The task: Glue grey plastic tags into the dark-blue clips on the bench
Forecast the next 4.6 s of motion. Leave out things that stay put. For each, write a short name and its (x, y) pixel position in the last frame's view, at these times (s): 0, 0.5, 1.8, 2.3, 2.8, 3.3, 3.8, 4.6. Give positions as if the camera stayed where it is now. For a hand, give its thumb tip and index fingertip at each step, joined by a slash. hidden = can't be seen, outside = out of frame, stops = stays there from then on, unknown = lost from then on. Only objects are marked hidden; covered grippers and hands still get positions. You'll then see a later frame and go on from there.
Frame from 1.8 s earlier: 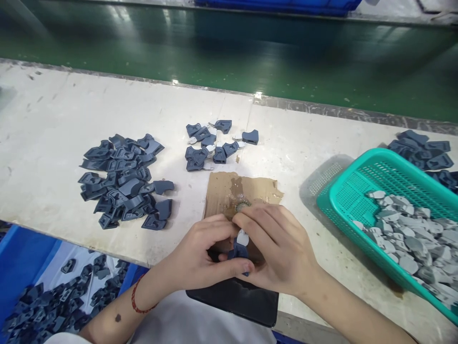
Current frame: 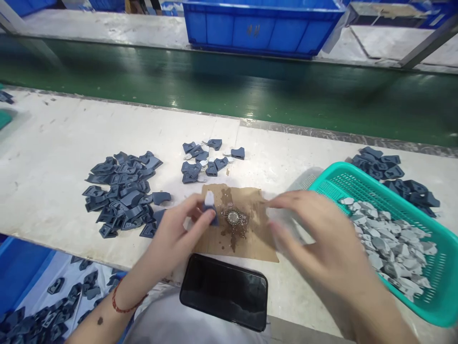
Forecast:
dark-blue clip with grey tag: (210, 207) (209, 183) stops
dark-blue clip: hidden hidden (209, 266) (243, 289) (289, 319) (229, 243) (220, 227) (216, 226)
grey plastic tag: hidden hidden (259, 208) (246, 212) (241, 215) (238, 218) (245, 212) (242, 221)
left hand: (211, 210)/(208, 219) (181, 173)/(175, 157) (199, 259)/(221, 250) unknown
right hand: (270, 225)/(269, 208) (325, 222)/(326, 224) (260, 206)/(253, 203) (245, 214)/(243, 213) (245, 217)/(240, 217) (245, 221)/(237, 218) (249, 212)/(244, 211) (243, 220)/(243, 217)

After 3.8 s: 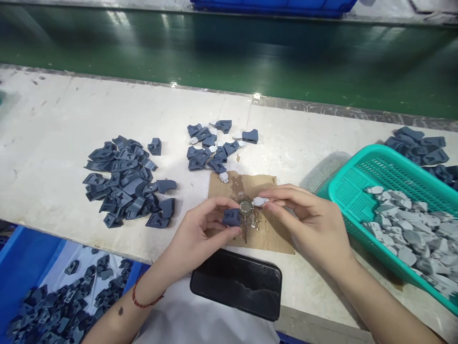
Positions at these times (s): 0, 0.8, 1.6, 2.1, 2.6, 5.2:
dark-blue clip: (231, 218) (228, 217) (235, 220) (238, 222) (244, 241) (271, 183)
grey plastic tag: (260, 202) (259, 213) (252, 217) (253, 219) (266, 244) (282, 192)
left hand: (239, 227)/(239, 211) (235, 222)/(222, 215) (240, 227)/(223, 224) (241, 231)/(226, 226) (249, 255)/(231, 244) unknown
right hand: (264, 202)/(258, 200) (261, 211)/(260, 208) (258, 215)/(257, 220) (254, 217)/(254, 222) (271, 249)/(243, 212) (274, 192)/(272, 177)

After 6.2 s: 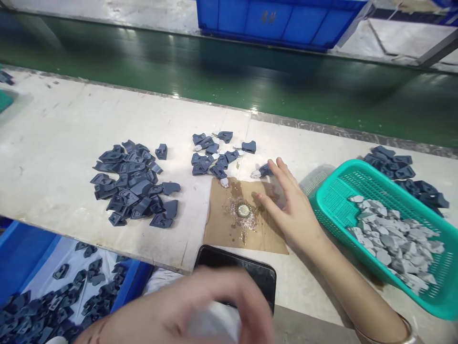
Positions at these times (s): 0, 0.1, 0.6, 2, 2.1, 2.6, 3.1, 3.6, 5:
dark-blue clip: (170, 187) (170, 187) (172, 189) (227, 213) (226, 214) (231, 217) (231, 219) (228, 216) (230, 214)
grey plastic tag: hidden hidden hidden (263, 206) (260, 206) (252, 209) (250, 210) (253, 208) (263, 209)
left hand: (240, 333)/(247, 295) (207, 245)/(212, 228) (178, 194)/(179, 184) (232, 216)/(238, 210) (231, 217)/(238, 212) (230, 218)/(233, 206) (232, 220)/(232, 215) (230, 217)/(228, 210) (240, 226)/(240, 208)
right hand: (257, 193)/(264, 162) (270, 192)/(267, 169) (363, 209)/(347, 197) (265, 205)/(261, 202) (262, 204)/(258, 202) (258, 211)/(251, 210) (255, 213)/(248, 210) (258, 210)/(250, 208) (263, 211)/(262, 201)

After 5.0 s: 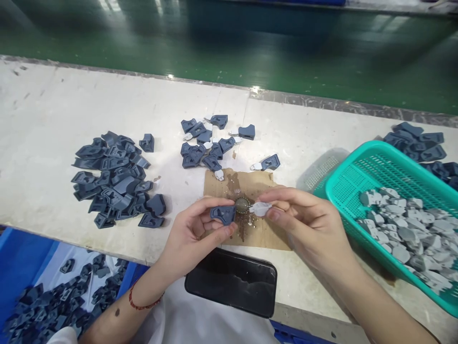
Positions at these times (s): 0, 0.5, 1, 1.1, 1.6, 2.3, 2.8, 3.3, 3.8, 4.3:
dark-blue clip: (223, 214) (214, 216) (226, 222) (227, 223) (228, 224) (228, 224) (231, 227) (232, 239) (243, 269) (244, 254)
grey plastic tag: (260, 208) (261, 206) (252, 214) (249, 217) (243, 219) (244, 222) (244, 225) (246, 238) stops
left hand: (235, 226)/(235, 206) (230, 221)/(227, 209) (232, 224)/(243, 220) (233, 224)/(246, 223) (235, 225)/(242, 231) (235, 226)/(242, 230) (238, 228)/(245, 233) (241, 241)/(250, 248) (241, 245)/(228, 265) (255, 267)/(225, 264)
right hand: (261, 210)/(260, 199) (265, 207)/(262, 198) (257, 215)/(254, 209) (256, 217)/(251, 212) (251, 218)/(243, 218) (252, 221)/(244, 225) (248, 223)/(242, 228) (251, 235)/(246, 238) (222, 257)/(227, 214) (236, 244)/(232, 226)

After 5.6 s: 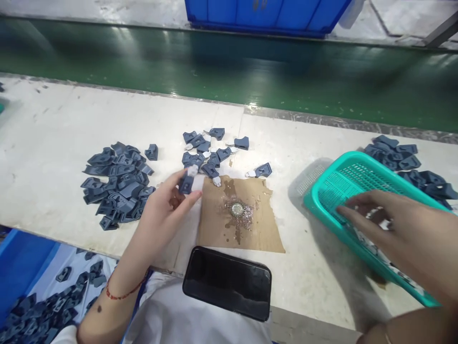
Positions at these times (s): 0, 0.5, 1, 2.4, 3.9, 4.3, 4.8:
dark-blue clip: (186, 183) (195, 160) stops
dark-blue clip: (152, 152) (152, 152) (151, 154) (219, 220) (217, 218) (217, 217) (223, 226)
grey plastic tag: hidden hidden (323, 206) (260, 208) (235, 207) (240, 205) (243, 213)
left hand: (201, 190)/(193, 172) (165, 183)/(167, 168) (158, 162)/(157, 147) (225, 223)/(226, 209) (222, 223)/(229, 213) (217, 221)/(228, 210) (225, 226)/(239, 227)
right hand: (329, 211)/(350, 215) (344, 226)/(354, 219) (322, 203)/(314, 190) (259, 195)/(262, 211) (235, 204)/(241, 214) (239, 200)/(244, 211) (244, 199)/(244, 210)

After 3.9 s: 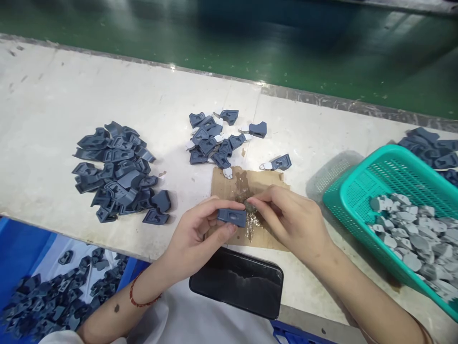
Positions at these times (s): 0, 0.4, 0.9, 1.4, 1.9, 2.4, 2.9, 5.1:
dark-blue clip: (232, 217) (233, 217) (236, 225) (237, 229) (234, 230) (235, 242) (264, 212) (312, 182)
grey plastic tag: (250, 204) (255, 201) (263, 213) (249, 227) (246, 224) (244, 222) (278, 197) hidden
left hand: (237, 223)/(245, 212) (232, 220)/(246, 210) (240, 226)/(254, 227) (247, 232)/(244, 245) (245, 230)/(239, 247) (243, 226)/(244, 246) (242, 224)/(257, 227) unknown
right hand: (250, 201)/(256, 211) (256, 196)/(260, 208) (265, 198)/(262, 209) (252, 218)/(252, 231) (245, 226)/(247, 239) (223, 248)/(229, 202) (252, 216)/(266, 192) (290, 198)/(283, 191)

